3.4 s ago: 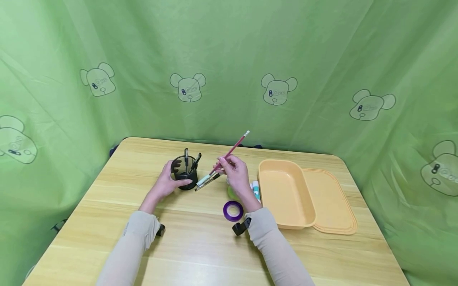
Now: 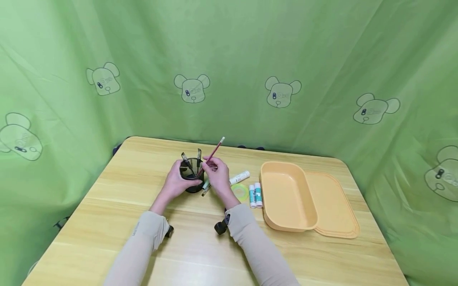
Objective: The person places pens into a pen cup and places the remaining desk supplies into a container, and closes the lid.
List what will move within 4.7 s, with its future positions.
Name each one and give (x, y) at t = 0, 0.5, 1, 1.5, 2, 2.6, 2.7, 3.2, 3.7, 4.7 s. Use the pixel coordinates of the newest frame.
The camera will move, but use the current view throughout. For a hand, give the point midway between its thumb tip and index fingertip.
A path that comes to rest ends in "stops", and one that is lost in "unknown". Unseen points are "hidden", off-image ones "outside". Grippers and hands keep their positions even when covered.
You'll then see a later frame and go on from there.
red pencil with white eraser: (210, 156) (203, 167) (202, 167) stops
black pen: (208, 188) (208, 188) (208, 188) (208, 188) (208, 188) (212, 182) stops
right hand: (214, 160) (214, 160) (216, 161) (226, 161) (224, 173) (224, 178) stops

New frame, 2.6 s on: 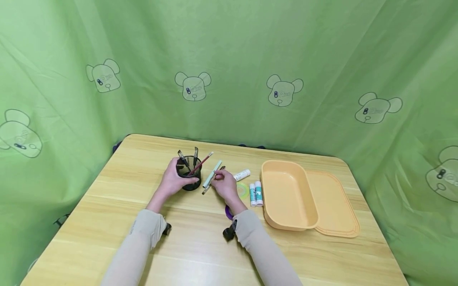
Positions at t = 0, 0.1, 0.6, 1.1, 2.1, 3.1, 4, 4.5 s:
black pen: (213, 180) (213, 180) (215, 181) (214, 181) (216, 180) (215, 171) (216, 163) (216, 161)
right hand: (224, 177) (224, 177) (226, 176) (227, 177) (226, 180) (225, 171) (225, 164) (226, 161)

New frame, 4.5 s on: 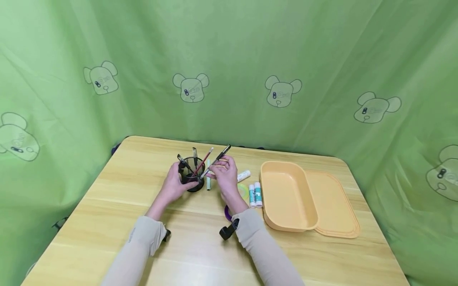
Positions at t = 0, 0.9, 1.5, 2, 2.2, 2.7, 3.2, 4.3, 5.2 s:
black pen: (215, 162) (212, 159) (209, 162) (207, 167) (206, 167) (204, 169) (204, 169) (200, 168) (200, 168)
right hand: (225, 162) (223, 157) (220, 161) (218, 162) (217, 162) (216, 160) (217, 160) (226, 163) (220, 173)

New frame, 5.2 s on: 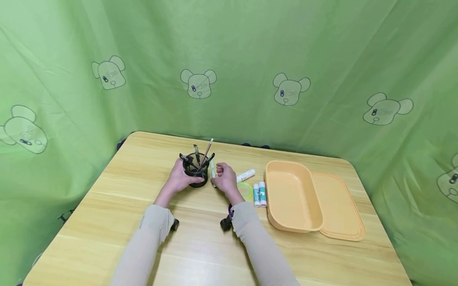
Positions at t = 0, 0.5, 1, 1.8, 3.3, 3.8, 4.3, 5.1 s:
pale green marker: (213, 172) (215, 171) (217, 171) (218, 170) (225, 161) (228, 163) stops
right hand: (225, 171) (226, 173) (227, 173) (229, 170) (232, 162) (234, 163) stops

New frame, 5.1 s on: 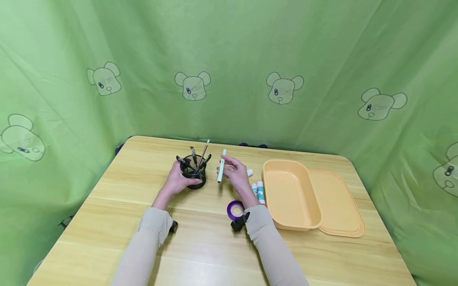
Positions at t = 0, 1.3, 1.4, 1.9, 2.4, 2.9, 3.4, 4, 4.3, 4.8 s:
pale green marker: (222, 166) (224, 165) (225, 166) (222, 167) (221, 166) (221, 164) (221, 160) (218, 157) stops
right hand: (233, 162) (235, 161) (235, 161) (232, 161) (231, 161) (230, 158) (231, 154) stops

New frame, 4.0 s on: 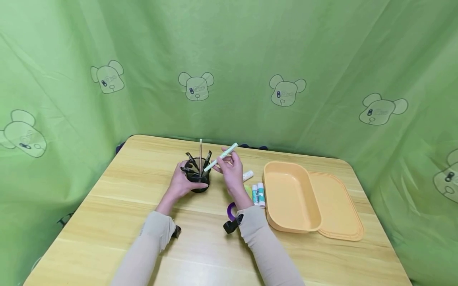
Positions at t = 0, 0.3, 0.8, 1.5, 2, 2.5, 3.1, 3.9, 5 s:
pale green marker: (220, 157) (219, 158) (220, 158) (216, 162) (214, 163) (207, 170) stops
left hand: (211, 173) (211, 172) (214, 172) (216, 173) (216, 172) (217, 175) (217, 174) (200, 164) (259, 185)
right hand: (231, 153) (229, 155) (230, 155) (226, 159) (224, 160) (224, 161) (224, 161) (237, 155) (320, 172)

